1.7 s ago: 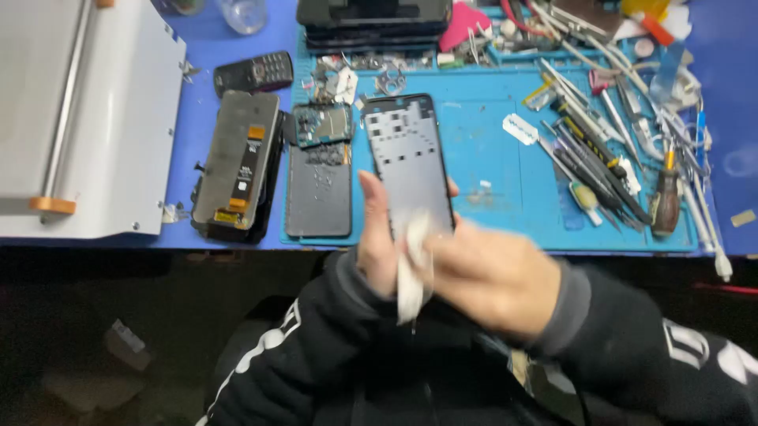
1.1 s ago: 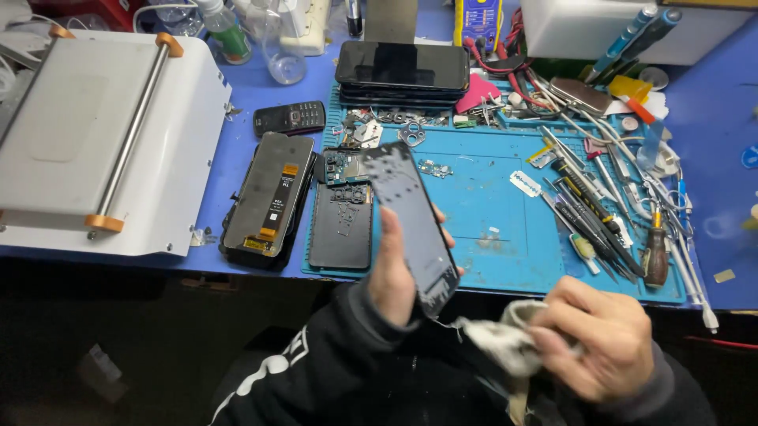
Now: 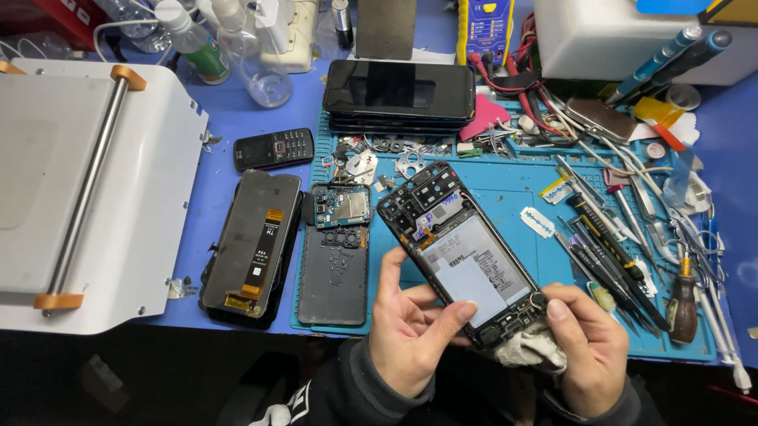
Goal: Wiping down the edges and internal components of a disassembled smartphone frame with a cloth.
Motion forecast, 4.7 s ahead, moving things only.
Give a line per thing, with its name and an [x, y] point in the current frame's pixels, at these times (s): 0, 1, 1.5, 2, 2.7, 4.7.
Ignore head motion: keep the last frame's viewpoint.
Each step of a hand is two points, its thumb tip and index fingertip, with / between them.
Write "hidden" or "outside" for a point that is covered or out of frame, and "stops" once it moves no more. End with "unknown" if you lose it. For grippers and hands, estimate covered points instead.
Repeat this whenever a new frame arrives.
black smartphone frame: [462, 258] [457, 276] [433, 278] [431, 281] [417, 281] [488, 321]
dirty white cloth: [526, 349] [535, 363] [552, 362] [661, 259] [674, 254] [626, 388]
left hand: [467, 307]/[421, 244] [473, 292]/[473, 270] [443, 290]/[452, 280] [440, 296]/[448, 280] [455, 301]/[448, 288] [471, 332]/[460, 307]
right hand: [556, 310]/[541, 293] [541, 334]/[539, 332] [565, 336]/[567, 330] [658, 296]/[662, 276] [632, 307]/[644, 297] [672, 357]/[643, 326]

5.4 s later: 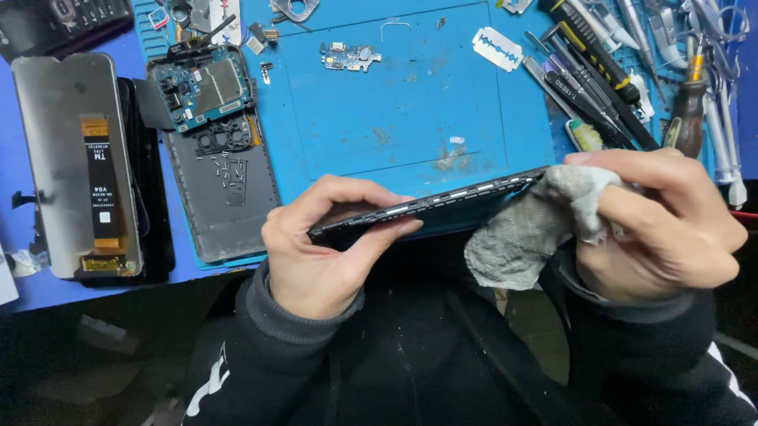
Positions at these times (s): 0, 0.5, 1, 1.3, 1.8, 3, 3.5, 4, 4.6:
dirty white cloth: [539, 222] [539, 210] [546, 199] [562, 198] [555, 203] stops
left hand: [408, 223]/[388, 199] [405, 222]/[388, 206] [406, 218]/[387, 206] [407, 218]/[387, 206] [405, 221]/[382, 210] stops
right hand: [573, 175]/[579, 165] [556, 177]/[566, 173] [524, 187]/[564, 163] [560, 173]/[575, 161] [567, 172]/[576, 155] [561, 171]/[573, 160] [567, 175]/[574, 164] [564, 176]/[576, 169] [561, 174]/[571, 162]

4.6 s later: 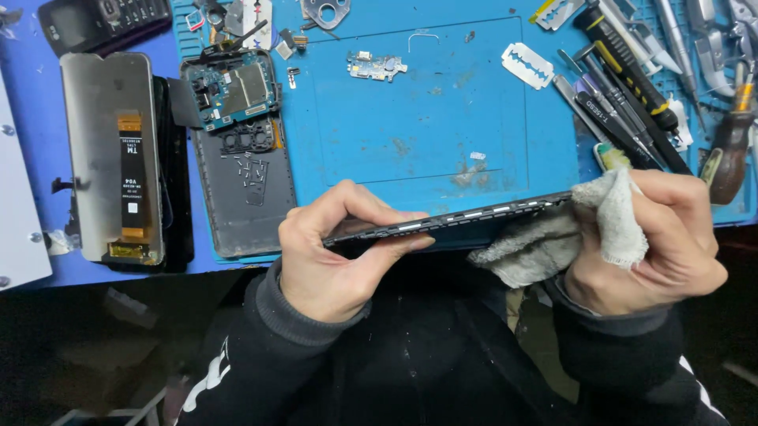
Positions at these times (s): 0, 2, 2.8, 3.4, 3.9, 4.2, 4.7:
black smartphone frame: [450, 221] [435, 251] [431, 257] [414, 260] [425, 263] [432, 264] [443, 267]
dirty white cloth: [574, 227] [581, 245] [489, 303] [417, 318] [345, 314] [345, 314] [544, 312]
left hand: [416, 236]/[394, 226] [417, 261]/[395, 242] [416, 266]/[394, 246] [407, 266]/[383, 248] [402, 262]/[382, 243] [399, 258]/[382, 242] [421, 271]/[395, 253]
right hand: [588, 195]/[599, 184] [614, 251]/[607, 231] [507, 260]/[475, 248] [445, 273]/[394, 269] [395, 290]/[344, 287] [391, 284]/[342, 285] [518, 264]/[484, 245]

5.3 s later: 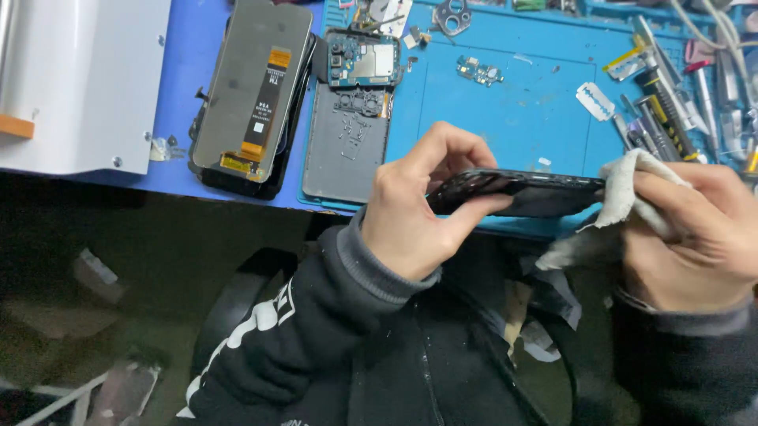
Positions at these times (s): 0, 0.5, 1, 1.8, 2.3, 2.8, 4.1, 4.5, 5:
black smartphone frame: [521, 193] [567, 164] [554, 151] [563, 148] [551, 140] [554, 146] [556, 148] [559, 151] [559, 155]
dirty white cloth: [614, 213] [650, 186] [628, 176] [625, 174] outside [661, 155] [676, 187] [677, 179] [656, 176]
left hand: [506, 204]/[485, 167] [574, 170]/[585, 119] [586, 159]/[533, 144] [595, 151]/[542, 138] [586, 147]/[543, 129] [590, 151]/[544, 134] [588, 156]/[543, 144] [589, 157]/[547, 144] [598, 160]/[548, 150]
right hand: [626, 203]/[622, 176] [653, 182]/[669, 158] [618, 177]/[652, 166] [593, 197]/[620, 174] [742, 163]/outside [622, 143]/[660, 123] [717, 166]/[728, 135] outside/[740, 154] [651, 184]/[670, 141]

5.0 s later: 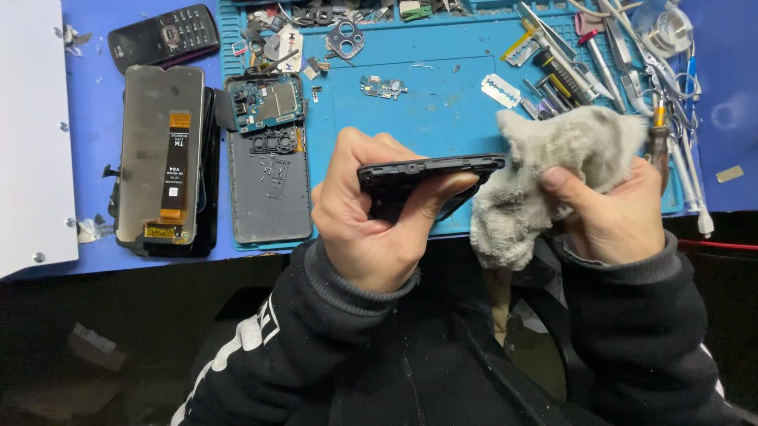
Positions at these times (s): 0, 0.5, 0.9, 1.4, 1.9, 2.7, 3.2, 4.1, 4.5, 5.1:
black smartphone frame: [426, 180] [432, 176] [433, 177] [460, 178] [478, 183] [474, 179] [486, 177] [476, 182] [488, 190] [484, 195]
dirty white cloth: [551, 166] [590, 173] [564, 186] [624, 200] [632, 202] [629, 188] [668, 198] [635, 206] [661, 141] [640, 109]
left hand: [464, 176]/[413, 178] [459, 176]/[412, 177] [460, 176]/[412, 173] [483, 187]/[441, 177] [496, 190]/[451, 183] [502, 188]/[457, 171] [507, 185]/[453, 174] [498, 189]/[453, 173] [515, 196]/[465, 181] [511, 200]/[469, 185]
right hand: [547, 175]/[555, 130] [622, 201]/[629, 151] [626, 173]/[597, 153] [581, 193]/[549, 134] [585, 212]/[551, 152] [593, 197]/[533, 176] [627, 191]/[584, 157] [588, 207]/[544, 160] [583, 172]/[574, 140] [563, 176]/[552, 149]

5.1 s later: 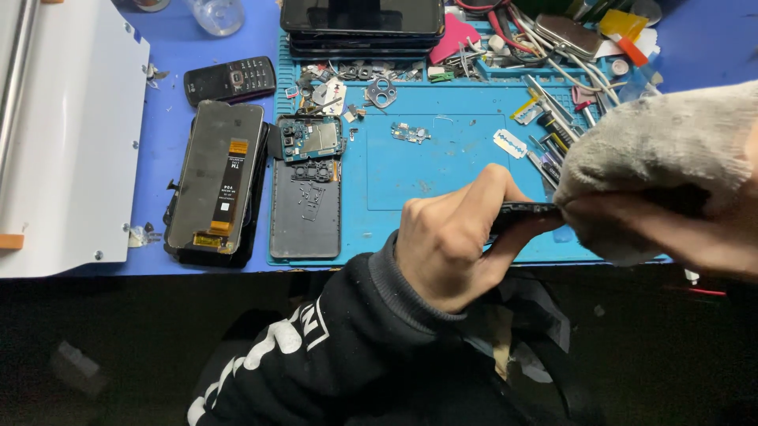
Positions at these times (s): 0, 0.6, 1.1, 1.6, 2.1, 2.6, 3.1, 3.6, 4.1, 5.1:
black smartphone frame: [527, 213] [518, 204] [518, 215] [508, 201] [511, 206] [511, 212] [513, 202] [563, 205] [529, 214] [509, 221]
dirty white cloth: [651, 154] [643, 154] [625, 157] [636, 155] [645, 153] [625, 159] [658, 168] [681, 190] [619, 227] [605, 205]
left hand: [549, 218]/[516, 203] [545, 218]/[501, 197] [542, 224]/[508, 206] [544, 213]/[496, 198] [540, 216]/[498, 201] [542, 218]/[513, 203] [544, 211]/[496, 195] [520, 225]/[514, 190] [476, 221]/[519, 190] [471, 226]/[496, 209]
right hand: [587, 205]/[578, 183] [573, 200]/[565, 200] [566, 197]/[552, 178] [572, 189]/[562, 181] [566, 191]/[556, 173] [559, 200]/[547, 185] [595, 202]/[582, 209] [653, 209]/[639, 213] [586, 220]/[584, 213] [562, 210]/[562, 203]

